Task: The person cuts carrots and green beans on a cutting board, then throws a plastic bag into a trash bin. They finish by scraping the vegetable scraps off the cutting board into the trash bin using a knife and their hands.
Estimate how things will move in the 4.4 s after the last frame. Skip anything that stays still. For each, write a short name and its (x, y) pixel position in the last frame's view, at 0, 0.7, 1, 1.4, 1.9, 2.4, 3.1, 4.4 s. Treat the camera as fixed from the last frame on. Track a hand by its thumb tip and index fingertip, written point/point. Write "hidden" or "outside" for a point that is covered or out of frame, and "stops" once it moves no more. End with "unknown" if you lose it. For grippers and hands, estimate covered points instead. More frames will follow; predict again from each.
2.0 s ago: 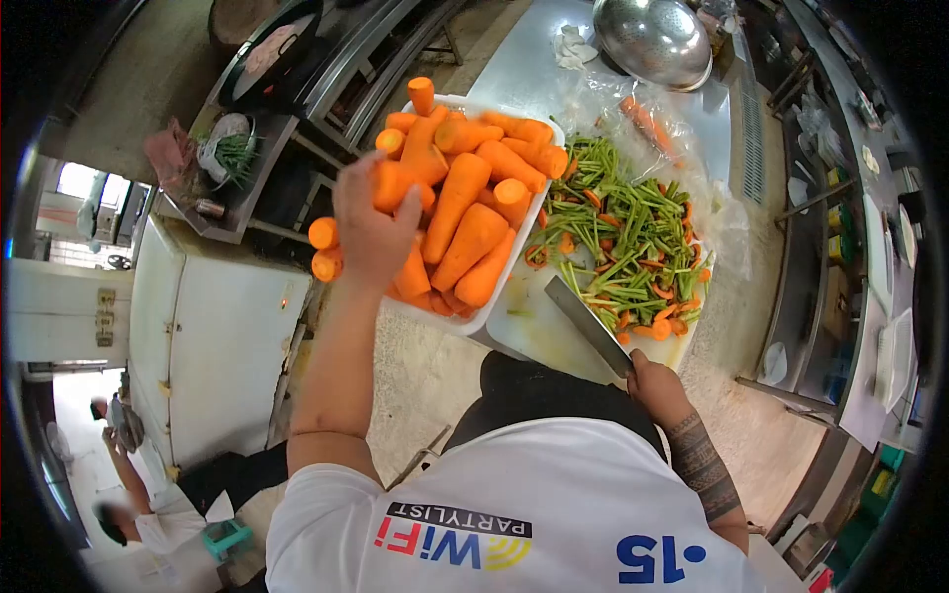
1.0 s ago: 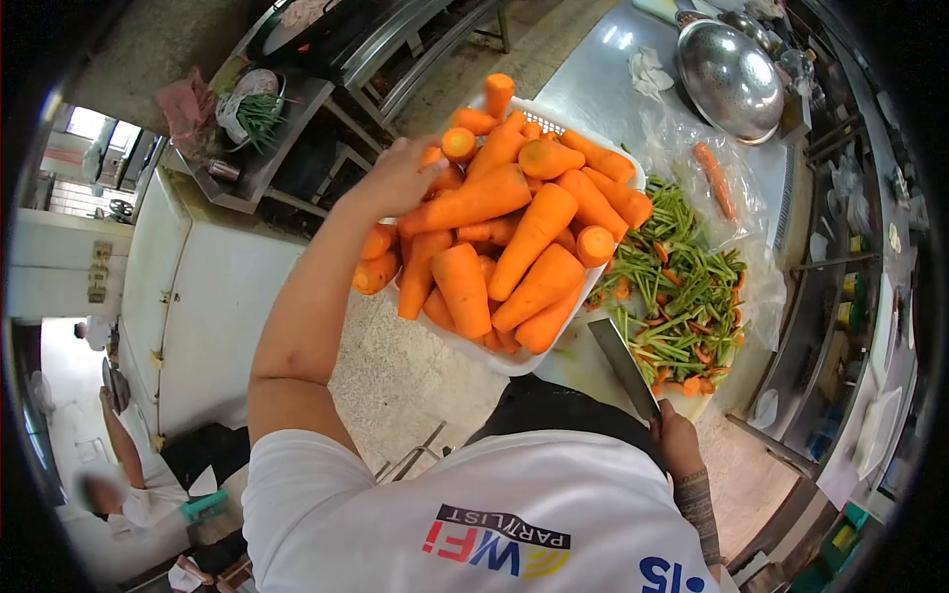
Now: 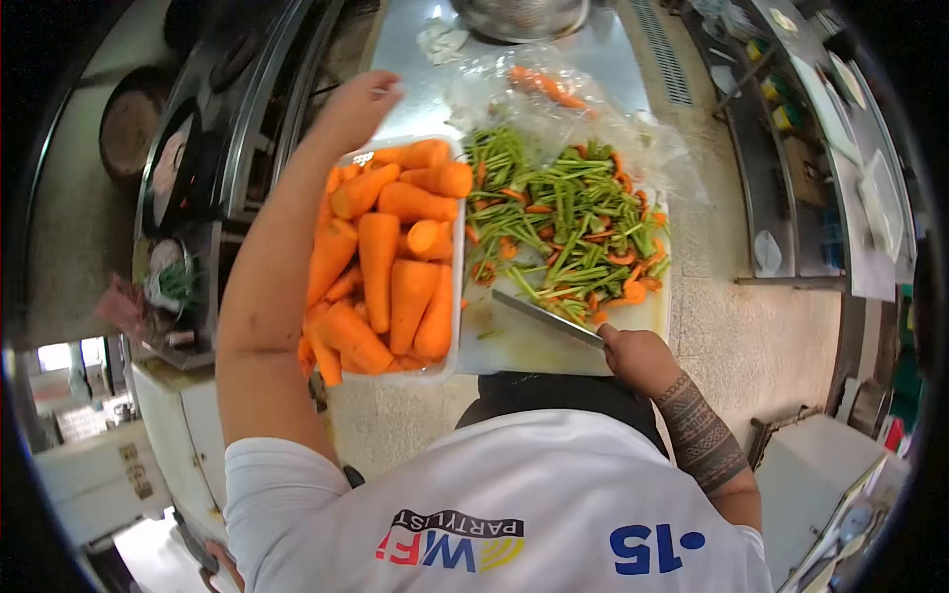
cleaver with wooden handle: (552, 319) (572, 320) (569, 320) (553, 317) (549, 324) (558, 323) (577, 317) (570, 329)
long peeled carrot: (549, 89) (549, 89) (549, 89) (550, 82) (541, 58) (523, 19) (507, 353) (516, 394)
crumpled clear plastic bags: (552, 101) (569, 110) (562, 108) (549, 91) (533, 171) (446, 64) (512, 107) (512, 107)
left hand: (397, 94)/(395, 83) (543, 85)/(531, 78) (527, 80)/(525, 61) (534, 93)/(514, 66) (578, 198)/(531, 175) outside (488, 402)/(467, 382) (488, 385)/(497, 371)

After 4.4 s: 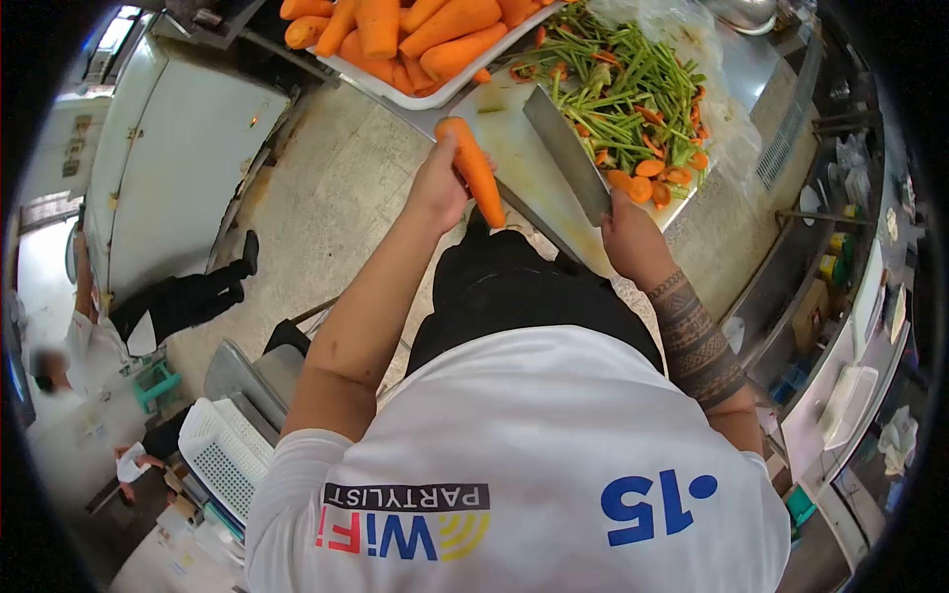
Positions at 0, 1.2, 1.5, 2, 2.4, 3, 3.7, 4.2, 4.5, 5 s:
cleaver with wooden handle: (568, 156) (534, 158) (565, 151) (566, 150) (566, 148) (565, 149) (563, 147) (565, 147) (564, 145) (638, 118)
long peeled carrot: (473, 169) (507, 180) (469, 144) outside outside outside outside outside outside outside
left hand: (457, 136)/(472, 139) (510, 203)/(496, 174) (491, 174)/(476, 138) outside unknown
right hand: (607, 217)/(615, 207) (584, 219)/(587, 206) (606, 214)/(611, 198) (606, 210)/(613, 206) (604, 211)/(613, 206) (600, 206)/(606, 201) (600, 205)/(606, 198) (603, 203)/(609, 196) (601, 202)/(606, 199) (669, 215)/(673, 198)

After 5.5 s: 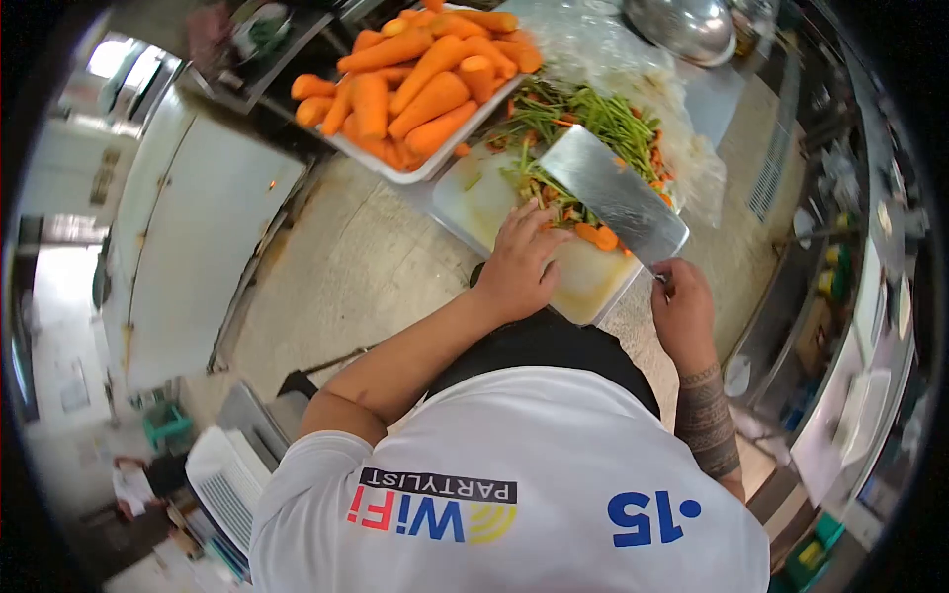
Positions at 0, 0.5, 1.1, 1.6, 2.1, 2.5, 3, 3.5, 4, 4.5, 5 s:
cleaver with wooden handle: (615, 196) (621, 203) (557, 212) (546, 236) (542, 239) (576, 268) (597, 285) (645, 323) (650, 265) (650, 270) (666, 278)
crumpled clear plastic bags: (615, 62) (615, 62) (615, 62) (615, 62) (615, 62) (615, 62) (658, 102) (654, 92) (611, 13) (578, 131) (564, 123)
left hand: (552, 263)/(566, 237) (498, 255)/(503, 229) (467, 205)/(481, 192) (470, 223)/(488, 212) (494, 112)/(506, 97) (604, 36)/(601, 17) (662, 115)/(660, 95) (639, 5)/(643, 9) outside (585, 80)/(579, 27) (563, 112)/(548, 101)
right hand: (662, 285)/(661, 271) (645, 295)/(655, 283) (533, 291)/(550, 285) (505, 311)/(525, 306) (504, 313)/(522, 306) (528, 338)/(540, 336) (552, 353)/(557, 358) (588, 374)/(587, 382) (601, 327)/(603, 325) (607, 324)/(603, 323) (640, 337)/(639, 339)

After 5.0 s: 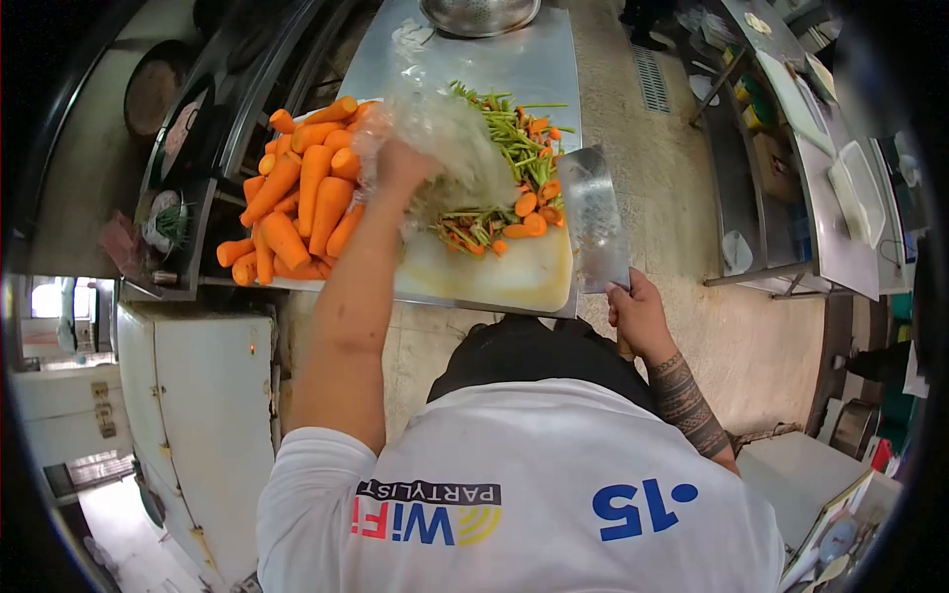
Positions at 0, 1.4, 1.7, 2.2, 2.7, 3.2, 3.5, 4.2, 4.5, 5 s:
cleaver with wooden handle: (596, 222) (713, 181) (729, 147) (693, 39) outside outside outside outside outside outside
crumpled clear plastic bags: (442, 156) (569, 161) (631, 122) (622, 8) outside outside outside outside outside outside
left hand: (430, 150)/(414, 148) (532, 179)/(536, 164) (588, 133)/(586, 123) (599, 23)/(604, 26) outside outside outside outside outside outside
right hand: (608, 285)/(609, 286) (734, 245)/(727, 241) (752, 205)/(746, 200) (712, 66)/(708, 66) outside outside outside outside outside outside

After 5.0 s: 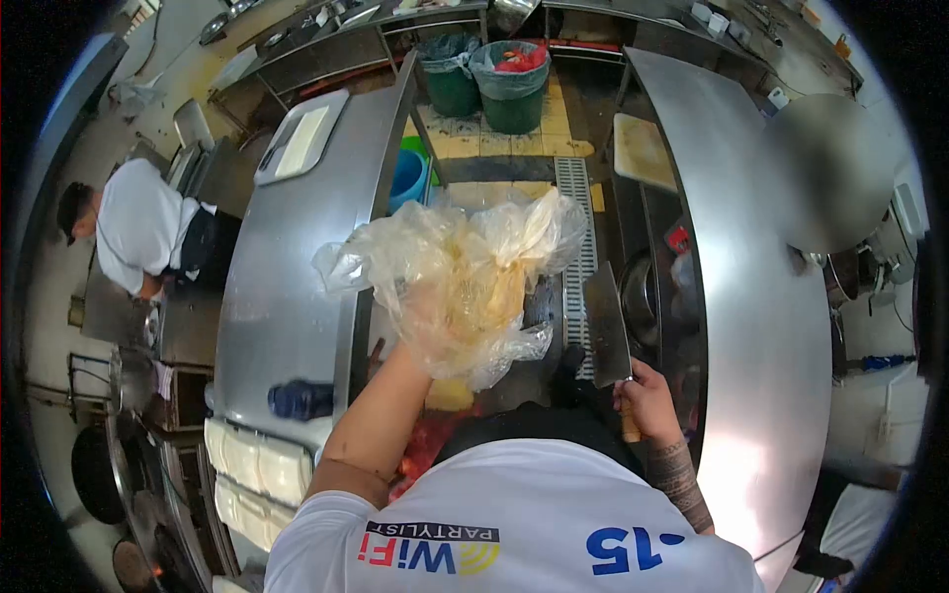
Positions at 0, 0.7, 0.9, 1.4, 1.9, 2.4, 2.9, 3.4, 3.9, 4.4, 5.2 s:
cleaver with wooden handle: (608, 326) (560, 73) (552, 58) (549, 39) (535, 25) (537, 25) (448, 69) (480, 47) (512, 27) (512, 29) (505, 39)
crumpled clear plastic bags: (457, 282) (451, 89) (424, 39) (394, 8) (408, 12) (509, 50) (501, 53) (510, 79) stops
left hand: (467, 293)/(477, 266) (452, 88)/(456, 85) (441, 39)/(432, 28) (404, 8)/outside (419, 9)/(411, 13) (505, 50)/(503, 53) (436, 64)/(434, 65) (436, 73)/(435, 75) (448, 73)/(449, 75) (427, 70)/(429, 71) (492, 74)/(495, 75)
right hand: (621, 384)/(610, 362) (582, 90)/(570, 88) (568, 69)/(560, 68) (557, 42)/(553, 44) (544, 25)/(540, 27) (538, 22)/(542, 24) (515, 57)/(515, 60) (518, 70)/(517, 72) (518, 19)/(522, 21) (524, 22)/(527, 25) (518, 29)/(512, 32)

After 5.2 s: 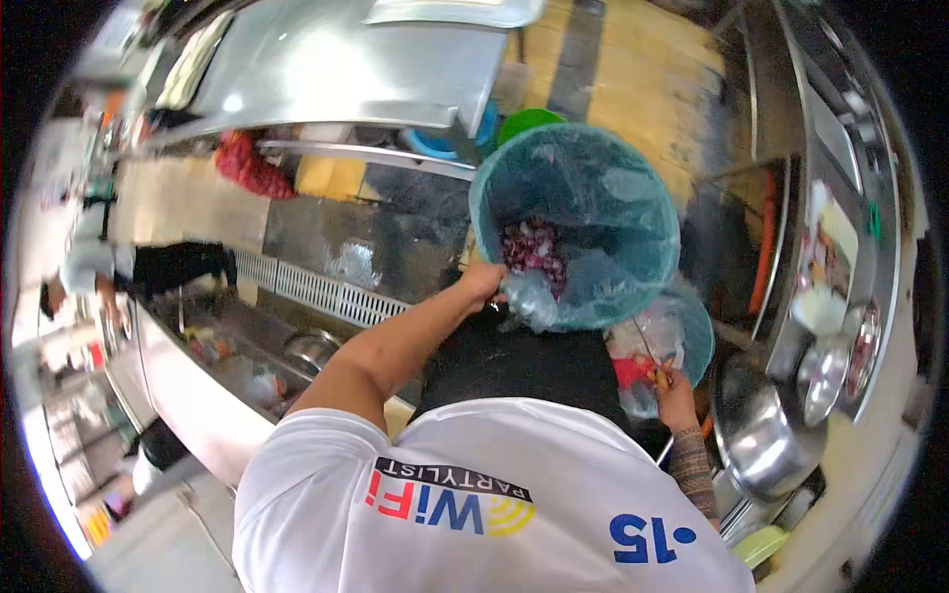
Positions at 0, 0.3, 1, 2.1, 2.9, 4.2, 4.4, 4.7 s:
cleaver with wooden handle: (648, 348) (605, 304) (274, 240) (124, 197) (114, 171) (96, 181) stops
green bin with teal liner and onion peels: (574, 227) (463, 250) (228, 274) (132, 215) (134, 181) (108, 200) (106, 202) (106, 194)
left hand: (506, 272)/(507, 278) (431, 303)/(435, 308) (263, 327)/(265, 329) (153, 243)/(154, 242) (145, 208)/(145, 207) (118, 215)/(118, 215) (115, 216)/(116, 216) (113, 207)/(114, 207)
right hand: (658, 386)/(663, 372) (621, 339)/(629, 319) (292, 293)/(304, 270) (128, 210)/(133, 198) (114, 182)/(119, 173) (97, 179)/(100, 176) stops

